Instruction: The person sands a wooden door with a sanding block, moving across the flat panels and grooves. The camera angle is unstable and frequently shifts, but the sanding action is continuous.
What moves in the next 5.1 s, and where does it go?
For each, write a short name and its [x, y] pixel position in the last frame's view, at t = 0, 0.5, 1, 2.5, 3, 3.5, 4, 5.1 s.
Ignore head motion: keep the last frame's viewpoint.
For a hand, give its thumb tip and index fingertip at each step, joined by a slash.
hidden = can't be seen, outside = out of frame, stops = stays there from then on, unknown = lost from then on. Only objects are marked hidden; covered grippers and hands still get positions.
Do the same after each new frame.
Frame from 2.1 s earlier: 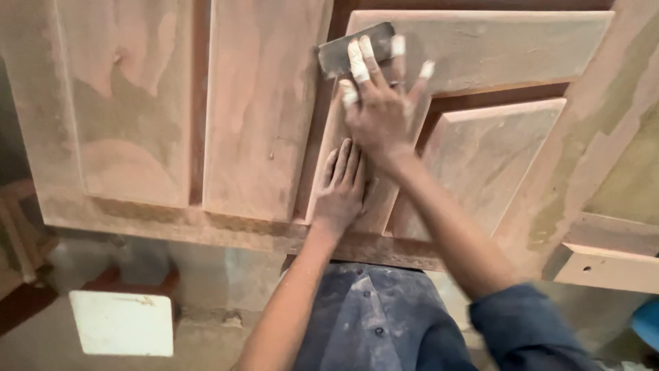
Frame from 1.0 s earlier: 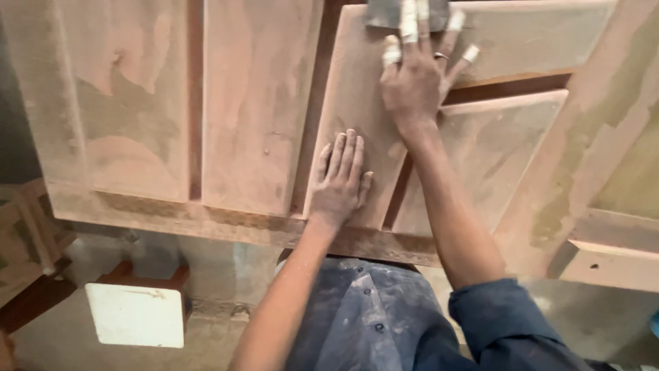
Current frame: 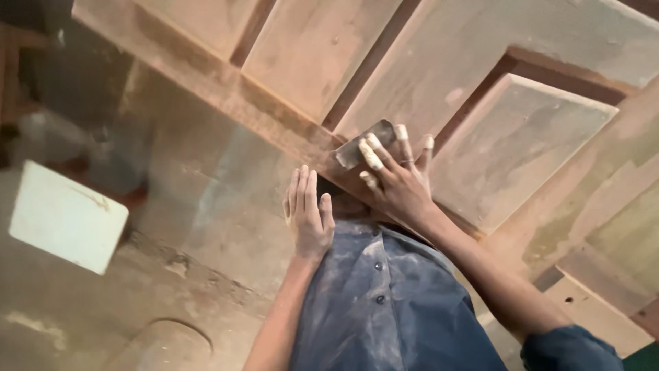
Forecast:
dark gray sanding block: [364, 145] [333, 125] [368, 150] [333, 130] [364, 153] [373, 157] [356, 145] [384, 177]
left hand: [325, 191]/[311, 167] [331, 189]/[313, 166] [334, 180]/[314, 155] [334, 179]/[307, 153] [336, 178]/[307, 151] [340, 178]/[315, 149] [342, 182]/[317, 150] [368, 195]/[373, 165]
right hand: [360, 165]/[360, 134] [350, 167]/[342, 135] [361, 170]/[350, 138] [345, 172]/[341, 139] [354, 181]/[354, 145] [365, 199]/[359, 171] [356, 186]/[347, 159] [422, 195]/[443, 173]

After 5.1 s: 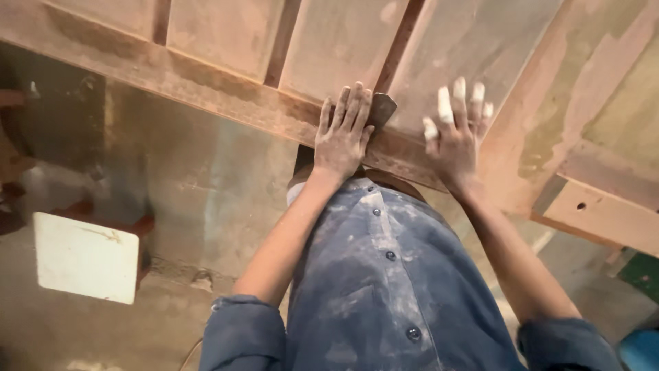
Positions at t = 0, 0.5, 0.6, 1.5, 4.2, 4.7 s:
dark gray sanding block: [379, 109] [323, 87] [351, 87] [336, 96] hidden hidden
left hand: [368, 133]/[365, 99] [352, 124]/[334, 86] [357, 125]/[341, 84] [309, 121]/[350, 102] [376, 21]/outside [383, 48]/[404, 11]
right hand: [425, 123]/[440, 92] [425, 108]/[441, 82] [424, 107]/[440, 80] [424, 107]/[441, 83] [423, 105]/[418, 102] unknown

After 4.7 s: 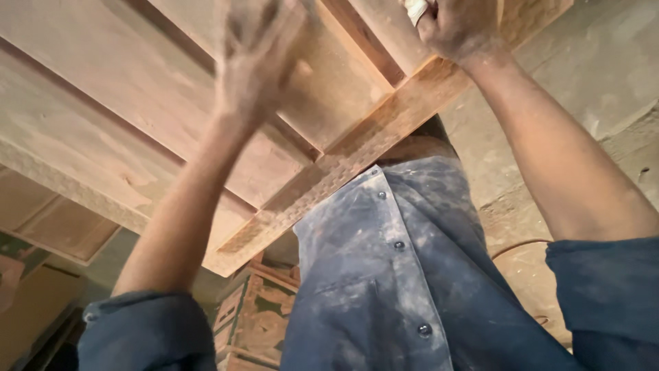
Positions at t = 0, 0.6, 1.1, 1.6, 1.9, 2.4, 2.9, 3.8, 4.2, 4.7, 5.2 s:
dark gray sanding block: hidden [292, 43] [219, 7] [274, 31] outside [286, 34] outside hidden hidden hidden hidden
left hand: [325, 57]/[301, 5] [315, 63]/[311, 17] [286, 49]/[249, 2] [317, 66]/[294, 10] [304, 50]/[287, 1] [314, 60]/outside [312, 52]/outside [384, 136]/[382, 88] [383, 139]/[379, 83] [373, 137]/[380, 91] [366, 138]/[377, 89]

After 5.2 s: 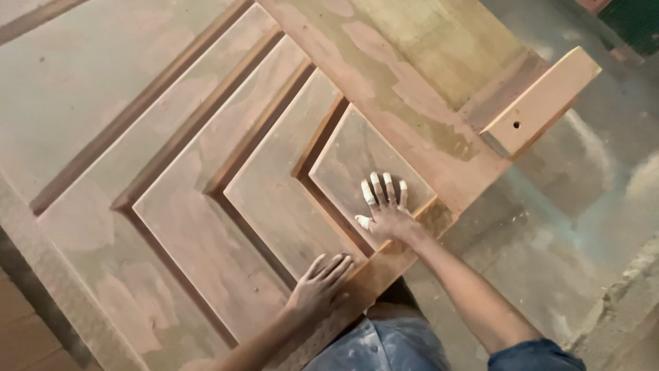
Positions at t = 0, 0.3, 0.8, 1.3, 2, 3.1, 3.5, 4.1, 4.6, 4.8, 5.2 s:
dark gray sanding block: hidden hidden hidden [344, 267] [358, 268] [334, 235] [326, 225] [302, 191] [303, 131] [303, 108] [292, 136]
left hand: [356, 284]/[359, 252] [359, 287]/[362, 258] [362, 287]/[363, 261] [356, 285]/[358, 258] [368, 285]/[374, 258] [327, 227]/[323, 200] [347, 248]/[341, 220] [323, 200]/[309, 178] [339, 121]/[328, 101] [323, 118]/[309, 100] [306, 152]/[293, 129]
right hand: [359, 218]/[365, 179] [360, 219]/[368, 183] [363, 219]/[370, 181] [361, 220]/[367, 183] [365, 223]/[371, 183] [363, 223]/[368, 183] [361, 208]/[362, 172] [351, 184]/[355, 153] [354, 181]/[358, 151] [352, 181]/[357, 150] [358, 176]/[363, 147]

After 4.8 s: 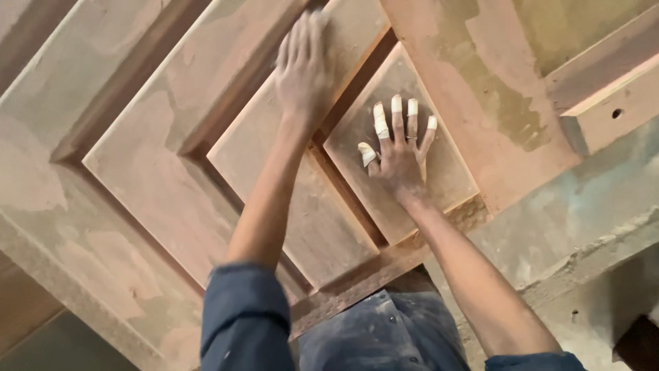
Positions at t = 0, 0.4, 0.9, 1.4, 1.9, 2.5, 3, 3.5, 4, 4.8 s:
dark gray sanding block: [311, 23] [290, 69] [279, 239] [300, 272] [241, 184] [165, 69] [175, 38] outside outside [121, 119]
left hand: [339, 47]/[323, 10] [307, 97]/[292, 59] [310, 237]/[277, 228] [306, 272]/[297, 259] [250, 214]/[219, 210] [98, 165]/[59, 171] [98, 167]/[58, 172] [92, 161]/[50, 166] [98, 157]/[59, 145] [86, 151]/[48, 138]
right hand: [363, 147]/[379, 107] [371, 142]/[387, 103] [371, 141]/[388, 103] [362, 170]/[364, 136] [326, 94]/[311, 78] [177, 118]/[178, 93] [166, 112]/[156, 95] [207, 70]/[201, 35] [218, 60]/[218, 32] [151, 140]/[151, 132]

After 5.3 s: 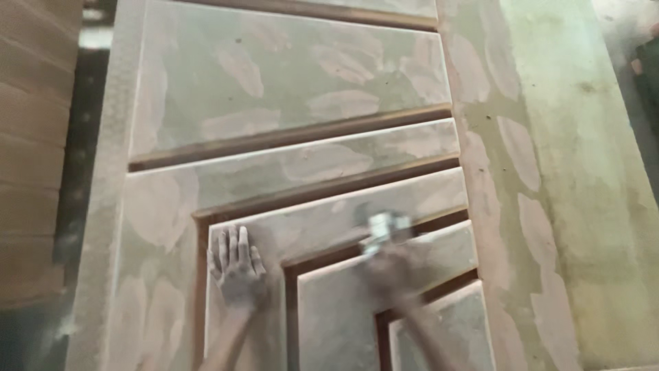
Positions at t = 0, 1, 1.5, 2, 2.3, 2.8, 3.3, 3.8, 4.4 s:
dark gray sanding block: [382, 218] [351, 236] [431, 213] [419, 222] [437, 218] [393, 239] [404, 234] [438, 213] [330, 225]
left hand: [257, 240]/[245, 220] [260, 240]/[245, 218] [267, 241]/[251, 220] [264, 243]/[250, 222] [266, 245]/[251, 223] [265, 248]/[251, 227] [264, 251]/[251, 230] [266, 250]/[253, 230] [373, 241]/[360, 213]
right hand: [366, 245]/[373, 248] [347, 272]/[355, 267] [403, 246]/[413, 242] [388, 245]/[400, 225] [401, 251]/[405, 243] [370, 268]/[389, 248] [386, 263]/[398, 256] [410, 235]/[430, 218] [418, 257]/[437, 230]

